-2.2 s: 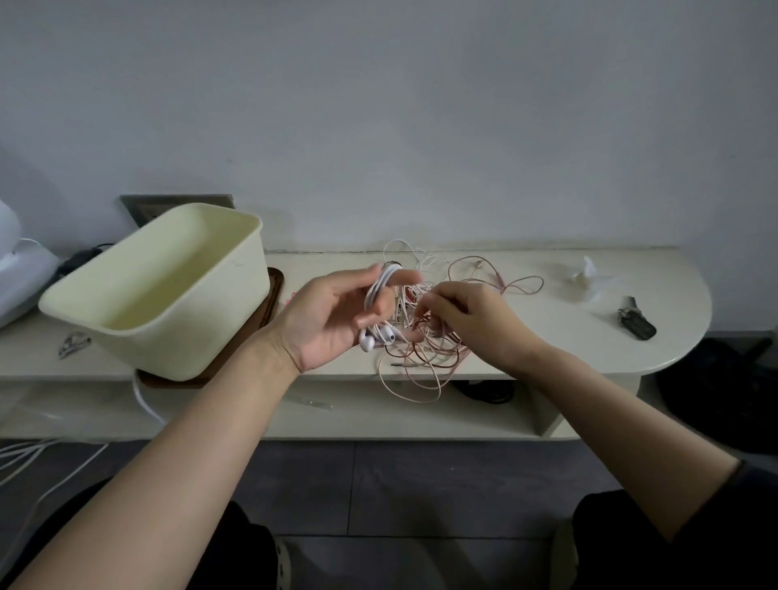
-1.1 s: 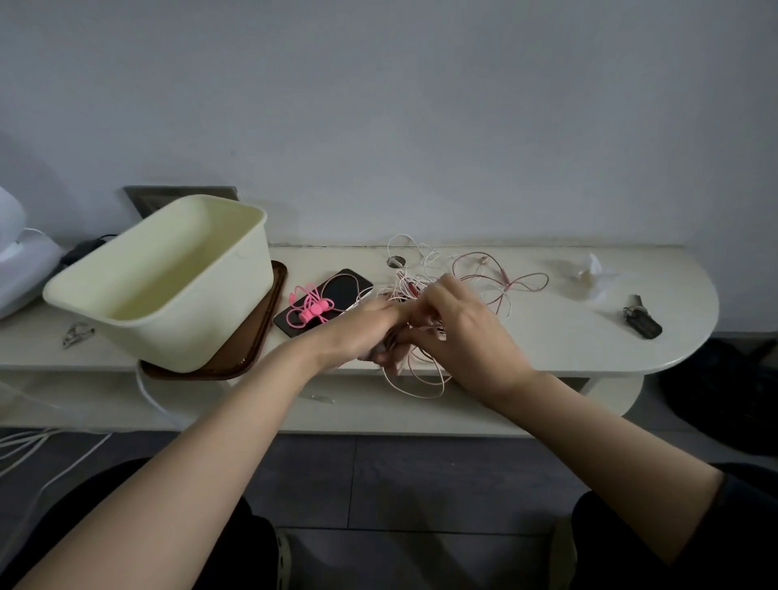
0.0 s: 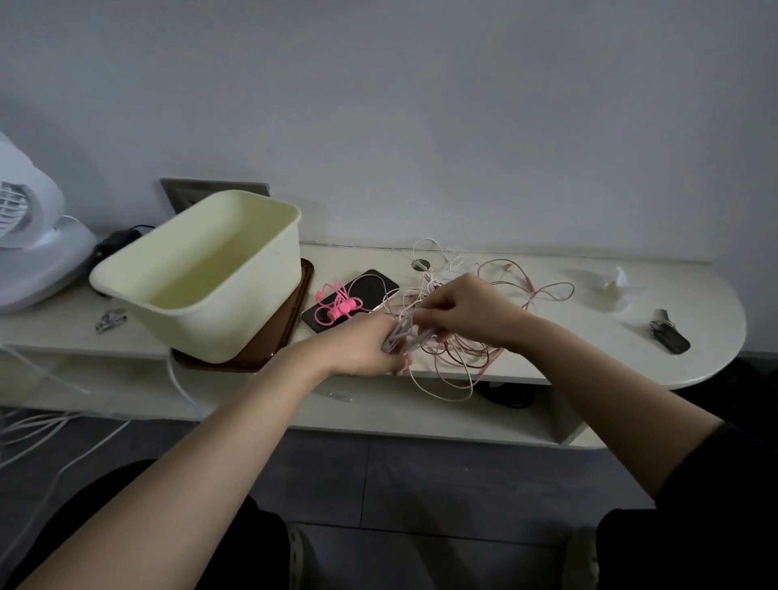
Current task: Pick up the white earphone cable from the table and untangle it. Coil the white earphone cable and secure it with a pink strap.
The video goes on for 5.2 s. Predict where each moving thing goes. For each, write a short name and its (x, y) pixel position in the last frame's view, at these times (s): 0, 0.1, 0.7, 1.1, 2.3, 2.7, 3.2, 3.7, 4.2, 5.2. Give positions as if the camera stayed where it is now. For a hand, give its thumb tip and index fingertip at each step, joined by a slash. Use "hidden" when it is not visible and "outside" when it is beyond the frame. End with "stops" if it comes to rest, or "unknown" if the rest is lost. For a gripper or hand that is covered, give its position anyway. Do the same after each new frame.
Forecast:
white earphone cable: (400, 332) (389, 333) (345, 318) (321, 298) (337, 281) (345, 292) (344, 291) (341, 292) (340, 292) (358, 286)
pink strap: (340, 305) (340, 305) (340, 305) (340, 305) (350, 308) (351, 312) (366, 289) (349, 312) (350, 312) (420, 267)
left hand: (404, 363)/(402, 364) (396, 359)/(388, 369) (343, 320)/(344, 347) (310, 302)/(322, 327) (329, 285)/(336, 305) (336, 297)/(339, 310) (333, 297)/(337, 313) (333, 298)/(338, 311) (333, 299)/(333, 316) (327, 302)/(335, 291)
right hand: (412, 314)/(413, 324) (400, 316)/(395, 321) (352, 305)/(343, 308) (361, 296)/(362, 286) (360, 303)/(358, 298) (343, 316)/(353, 314) (370, 289)/(367, 292) (351, 316)/(343, 320) (346, 323)/(349, 324) (417, 287)/(420, 282)

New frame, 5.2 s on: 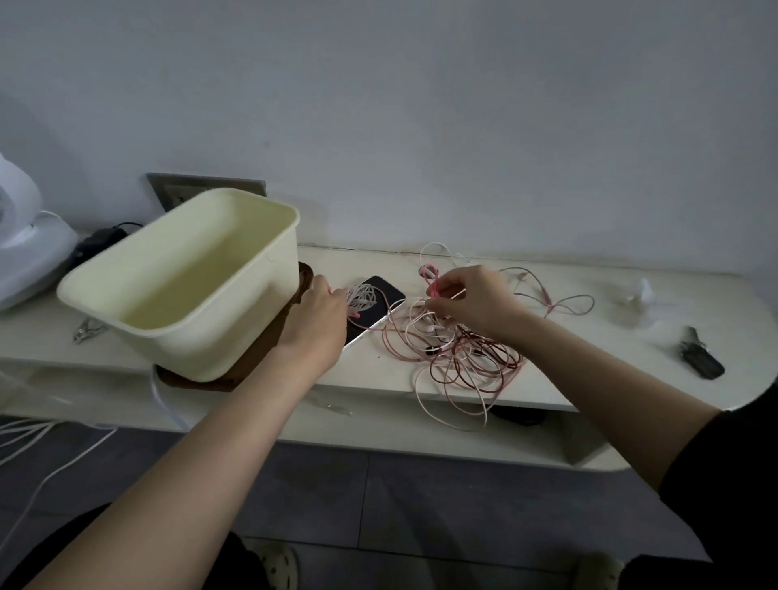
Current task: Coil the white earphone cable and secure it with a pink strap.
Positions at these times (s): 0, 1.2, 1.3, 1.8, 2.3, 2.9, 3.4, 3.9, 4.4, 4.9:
white earphone cable: (361, 298) (427, 312) (430, 312) (428, 313) (429, 325) (435, 334) (446, 343) (443, 342) (440, 348) (438, 347)
pink strap: (432, 282) (436, 344) (439, 352) (473, 376) (454, 350) (447, 349) (449, 332) (447, 337) (446, 353) (446, 369)
left hand: (326, 317)/(335, 303) (423, 317)/(433, 335) (433, 318)/(441, 332) (419, 320)/(422, 345) (400, 359)/(425, 316) (407, 357)/(423, 338) (403, 363)/(441, 326) (401, 377)/(425, 351) (413, 358)/(435, 332) (437, 352)/(444, 357)
right hand: (427, 303)/(429, 297) (441, 365)/(440, 324) (427, 356)/(437, 308) (442, 350)/(445, 356) (436, 317)/(448, 330) (442, 361)/(443, 362) (459, 324)/(445, 327) (451, 337)/(447, 346) (451, 346)/(436, 347) (454, 341)/(435, 335)

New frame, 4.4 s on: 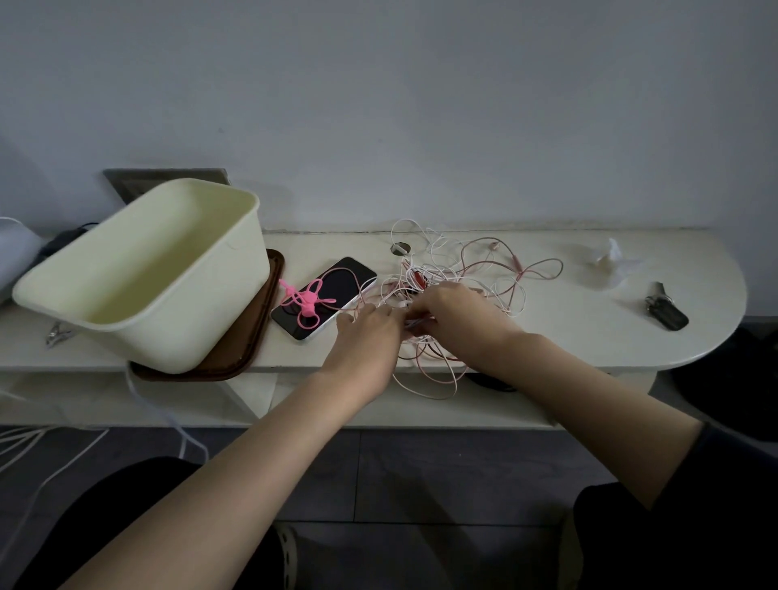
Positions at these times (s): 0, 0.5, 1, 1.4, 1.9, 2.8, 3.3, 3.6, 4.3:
white earphone cable: (407, 321) (405, 320) (411, 321) (420, 315) (419, 313) (409, 292) (406, 269) (419, 303) (402, 320)
pink strap: (412, 325) (412, 341) (412, 329) (414, 324) (417, 318) (413, 287) (398, 272) (413, 303) (409, 316)
left hand: (381, 333)/(403, 306) (405, 325)/(413, 330) (414, 317)/(416, 343) (413, 312)/(421, 340) (411, 309)/(407, 327) (406, 274)/(413, 302) (392, 260)/(404, 281) (412, 291)/(409, 318) (413, 319)/(416, 335)
right hand: (416, 318)/(402, 320) (417, 313)/(400, 309) (403, 329)/(399, 308) (410, 321)/(407, 309) (419, 314)/(403, 302) (409, 307)/(426, 295) (409, 299)/(409, 295) (424, 310)/(415, 306) (407, 307)/(413, 293)

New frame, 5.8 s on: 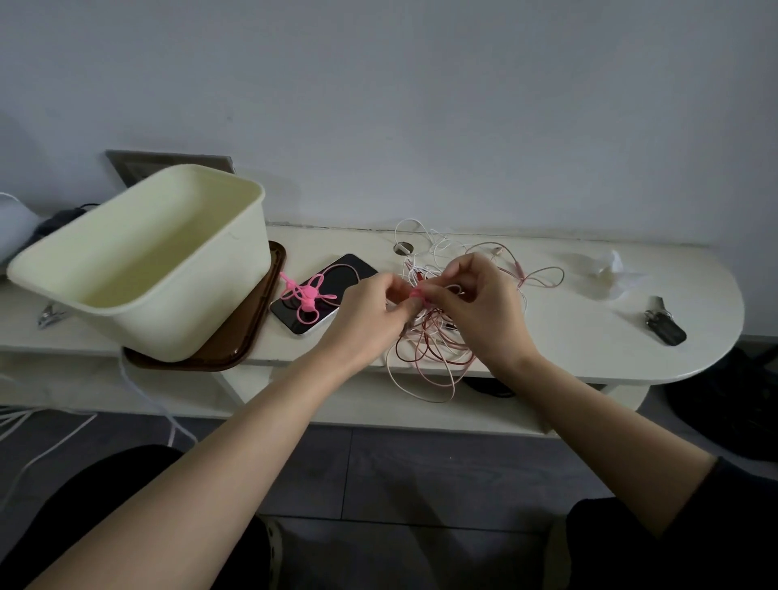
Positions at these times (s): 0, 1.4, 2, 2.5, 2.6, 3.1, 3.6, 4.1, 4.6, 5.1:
white earphone cable: (416, 299) (421, 299) (423, 286) (417, 289) (413, 292) (378, 307) (350, 310) (311, 264) (121, 225) hidden
pink strap: (416, 293) (422, 288) (411, 279) (413, 284) (407, 289) (365, 306) (327, 308) (316, 253) (117, 220) hidden
pale yellow storage box: (151, 259) (151, 259) (151, 259) (151, 259) (151, 259) (151, 259) (151, 259) (154, 258) (150, 255) (163, 243)
left hand: (422, 295)/(416, 295) (426, 300)/(419, 298) (419, 282)/(413, 280) (410, 285)/(413, 279) (406, 287)/(404, 282) (392, 319)/(382, 308) (354, 316)/(341, 314) (165, 286)/(149, 262) (134, 302)/(112, 293) (140, 288)/(121, 285)
right hand: (421, 287)/(443, 279) (426, 283)/(448, 277) (420, 290)/(424, 270) (421, 290)/(422, 281) (415, 294)/(417, 289) (390, 309)/(380, 309) (356, 314)/(347, 300) (330, 270)/(332, 275) (135, 214)/(145, 223) (134, 240)/(156, 256)

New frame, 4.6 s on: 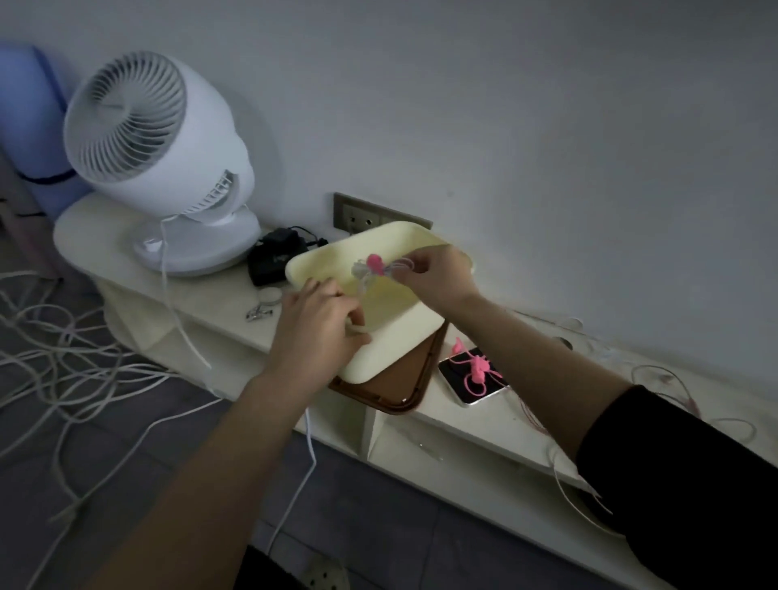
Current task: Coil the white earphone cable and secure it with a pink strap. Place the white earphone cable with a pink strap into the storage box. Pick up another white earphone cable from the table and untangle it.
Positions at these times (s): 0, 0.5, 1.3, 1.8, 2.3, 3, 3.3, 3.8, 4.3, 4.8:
white earphone cable: (602, 379) (602, 379) (602, 379) (602, 379) (602, 379) (602, 379) (602, 379) (602, 379) (611, 376) (635, 361)
tangled red and pink earphone cables: (632, 408) (632, 408) (632, 408) (670, 432) (704, 434) (714, 435) (704, 420) (692, 427) (683, 436) (679, 435)
left hand: (371, 337)/(357, 324) (377, 325)/(364, 318) (537, 411)/(571, 385) (543, 436)/(558, 421) (581, 409)/(582, 408) (591, 383)/(582, 379) (544, 376)/(546, 389) (543, 413)/(561, 409) (568, 451)/(570, 427) (572, 442)/(570, 429)
right hand: (393, 264)/(393, 272) (384, 284)/(386, 299) (600, 468)/(585, 412) (640, 441)/(592, 399) (595, 433)/(587, 423) (634, 378)/(625, 384) (682, 358)/(672, 363) (633, 443)/(608, 423) (582, 404)/(569, 390) (658, 298)/(637, 304)

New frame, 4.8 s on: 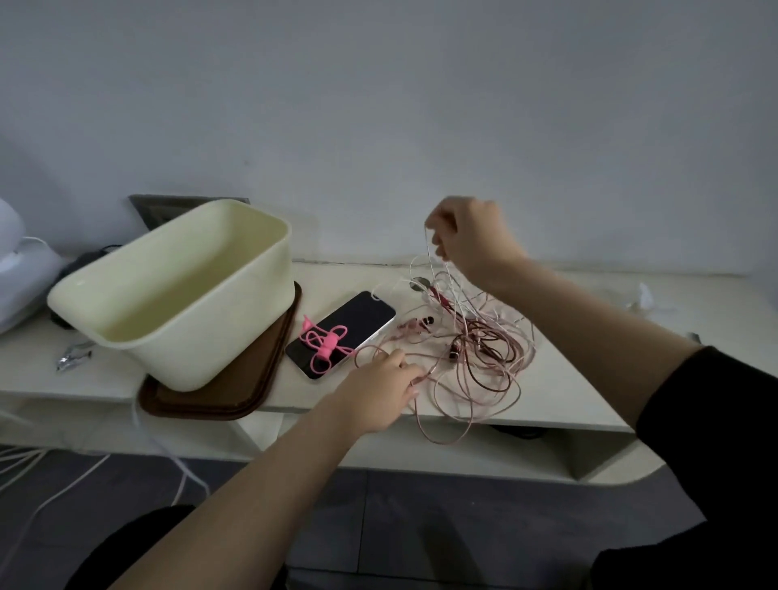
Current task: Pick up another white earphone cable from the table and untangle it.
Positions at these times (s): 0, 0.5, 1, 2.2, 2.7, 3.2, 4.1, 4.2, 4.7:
white earphone cable: (450, 286) (455, 286) (433, 303) (427, 284) (435, 316) (432, 311) (440, 350) (441, 350) (448, 371)
tangled red and pink earphone cables: (472, 350) (474, 344) (471, 339) (468, 332) (479, 339) (462, 346) (486, 335) (486, 335) (485, 343)
left hand: (417, 382)/(422, 368) (400, 322)/(401, 318) (397, 355)/(381, 318) (387, 223)/(395, 240) (416, 312)/(432, 332) (377, 329)/(383, 361) (426, 372)/(425, 389) (427, 368)/(429, 382) (446, 381)/(438, 388)
right hand: (444, 218)/(432, 230) (472, 220)/(463, 236) (481, 360)/(476, 342) (459, 350)/(472, 300) (427, 319)/(421, 286) (482, 307)/(468, 316) (433, 403)/(409, 402) (439, 383)/(414, 388) (446, 345)/(441, 336)

